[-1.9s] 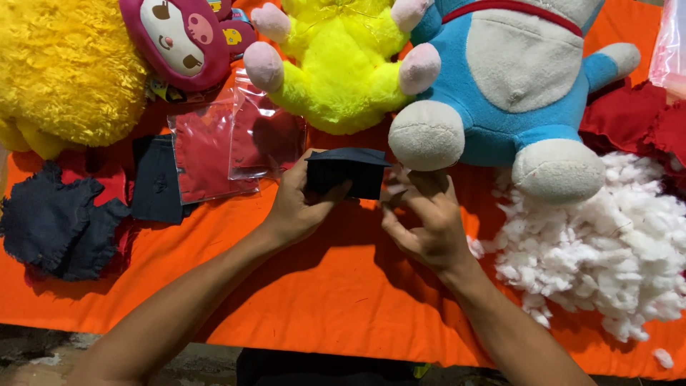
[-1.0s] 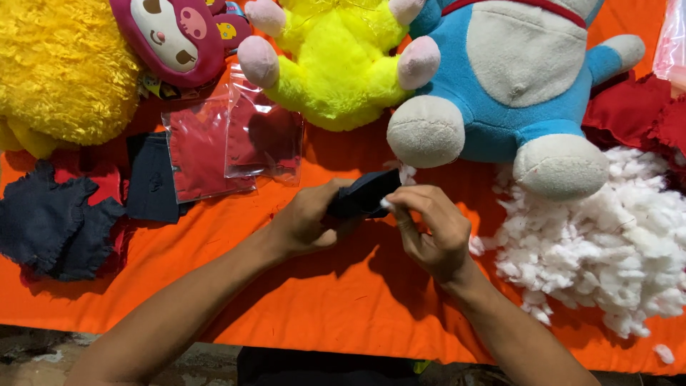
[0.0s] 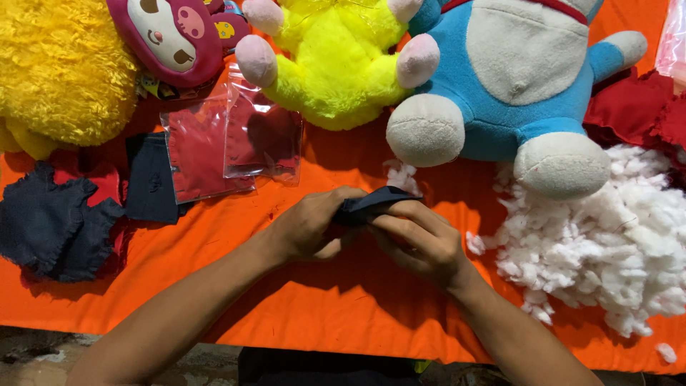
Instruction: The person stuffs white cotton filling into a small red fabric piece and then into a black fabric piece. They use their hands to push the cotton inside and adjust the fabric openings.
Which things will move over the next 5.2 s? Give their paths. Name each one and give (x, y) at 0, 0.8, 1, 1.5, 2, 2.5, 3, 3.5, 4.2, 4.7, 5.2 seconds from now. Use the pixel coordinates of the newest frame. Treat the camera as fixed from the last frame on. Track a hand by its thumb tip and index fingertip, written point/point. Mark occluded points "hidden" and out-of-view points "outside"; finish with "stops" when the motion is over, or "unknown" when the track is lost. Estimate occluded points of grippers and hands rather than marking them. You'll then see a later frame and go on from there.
black fabric pouch: (371, 205) (378, 212) (378, 212) (376, 211) (376, 204) (376, 207) (371, 210) (362, 188) (348, 173) (366, 208) (370, 201)
left hand: (342, 235)/(370, 187) (338, 239)/(366, 211) (337, 242)/(365, 215) (362, 221)/(361, 214) (352, 219)/(366, 199) (351, 221)/(368, 199) (364, 237)/(373, 195) (349, 197)/(359, 177) (350, 182)/(352, 162) (369, 216)/(374, 194) (368, 207)/(375, 185)
right hand: (374, 223)/(368, 219) (383, 222)/(391, 208) (387, 226)/(404, 212) (392, 207)/(387, 227) (374, 223)/(378, 221) (374, 221)/(367, 230) (374, 225)/(370, 231) (397, 224)/(400, 210) (394, 177)/(388, 165) (403, 173)/(406, 171) (406, 181)/(402, 167)

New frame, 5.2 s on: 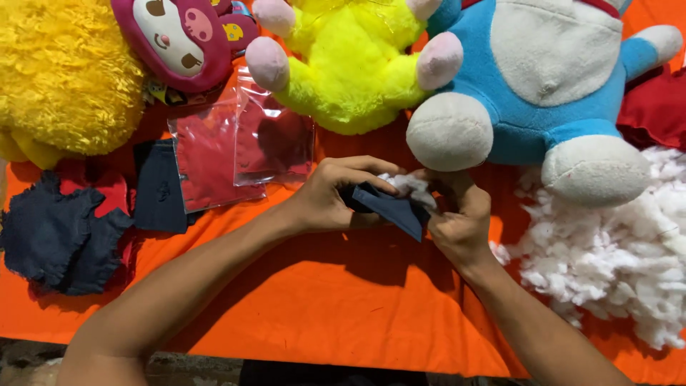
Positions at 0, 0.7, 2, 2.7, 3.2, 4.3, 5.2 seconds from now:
black fabric pouch: (388, 210) (378, 217) (369, 183) (376, 189) (378, 194) (383, 185) (385, 187)
white cotton clump: (409, 188) (398, 196) (399, 193) (396, 208) (391, 191) (392, 182) hidden
left hand: (385, 217)/(393, 193) (382, 219)/(385, 199) (381, 200)/(377, 188) (359, 215)/(384, 185) (371, 220)/(384, 188) (377, 208)/(384, 187) (374, 207)/(384, 181)
right hand: (426, 188)/(421, 174) (401, 196)/(393, 182) (404, 194)/(403, 184) (411, 192)/(396, 187) (404, 197)/(406, 190) (406, 206)/(409, 184) (406, 201)/(402, 198)

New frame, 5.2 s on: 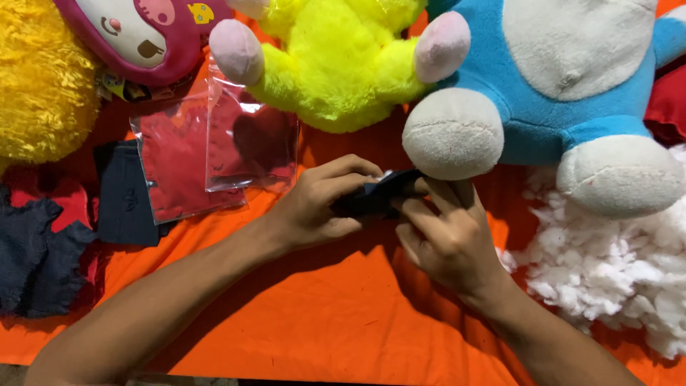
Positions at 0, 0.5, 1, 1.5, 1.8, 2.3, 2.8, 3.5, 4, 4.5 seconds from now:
black fabric pouch: (381, 194) (376, 190) (378, 198) (373, 197) (379, 192) (387, 203) (407, 197) (403, 192) (397, 192) (402, 203)
left hand: (368, 216)/(379, 188) (378, 204)/(364, 201) (368, 180)/(371, 198) (362, 179)/(368, 194) (365, 184)/(365, 200) (366, 195)/(377, 195) (368, 207)/(390, 170) (367, 196)/(395, 175) (368, 199)/(394, 181) (368, 204)/(393, 184)
right hand: (405, 210)/(400, 206) (400, 213)/(392, 191) (387, 216)/(389, 185) (387, 231)/(389, 193) (392, 222)/(395, 203) (413, 216)/(399, 222) (408, 219)/(415, 218) (385, 221)/(394, 216) (381, 231)/(393, 230) (380, 250)/(394, 248)

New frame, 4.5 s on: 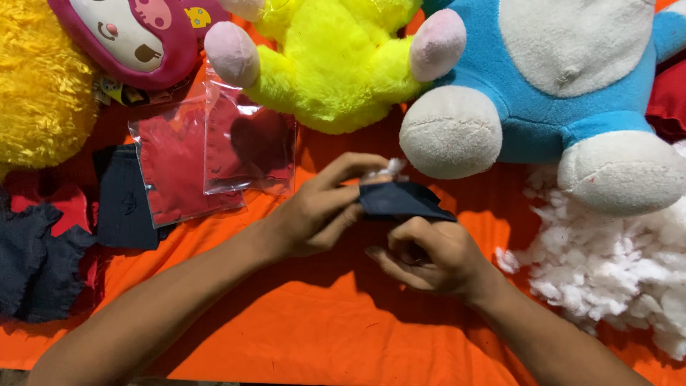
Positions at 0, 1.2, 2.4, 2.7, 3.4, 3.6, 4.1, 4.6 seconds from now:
black fabric pouch: (400, 202) (372, 220) (380, 196) (388, 197) (393, 190) (389, 190) (391, 206) (391, 208)
left hand: (365, 203)/(391, 182) (361, 203)/(377, 207) (381, 213)/(382, 177) (380, 210)/(383, 183) (375, 213)/(388, 183) (374, 206)/(383, 183) (365, 200)/(378, 194) (368, 203)/(381, 196)
right hand: (379, 250)/(393, 248) (403, 198)/(400, 182) (406, 199)/(411, 198) (397, 215)/(407, 206) (370, 217)/(387, 196) (389, 219)/(401, 203) (377, 228)/(411, 218) (385, 236)/(399, 233)

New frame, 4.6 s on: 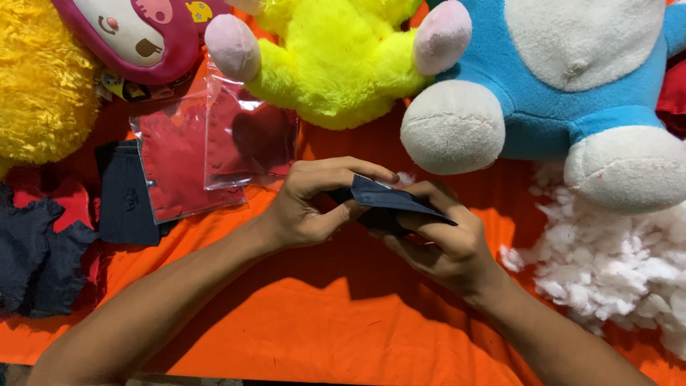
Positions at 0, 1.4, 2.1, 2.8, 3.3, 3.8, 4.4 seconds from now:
black fabric pouch: (393, 206) (361, 195) (371, 194) (370, 201) (378, 207) (374, 200) (376, 202)
small white cotton tuft: (405, 178) (405, 178) (441, 226) (406, 215) hidden hidden hidden
left hand: (370, 201)/(383, 194) (364, 218)/(347, 206) (378, 215)/(381, 190) (376, 226)/(384, 190) (383, 237)/(390, 197) (372, 222)/(385, 192) (378, 222)/(385, 191)
right hand: (387, 234)/(402, 232) (412, 240)/(429, 203) (440, 232)/(462, 228) (414, 212)/(417, 199) (369, 244)/(396, 233) (388, 222)/(391, 212) (395, 219)/(393, 205)

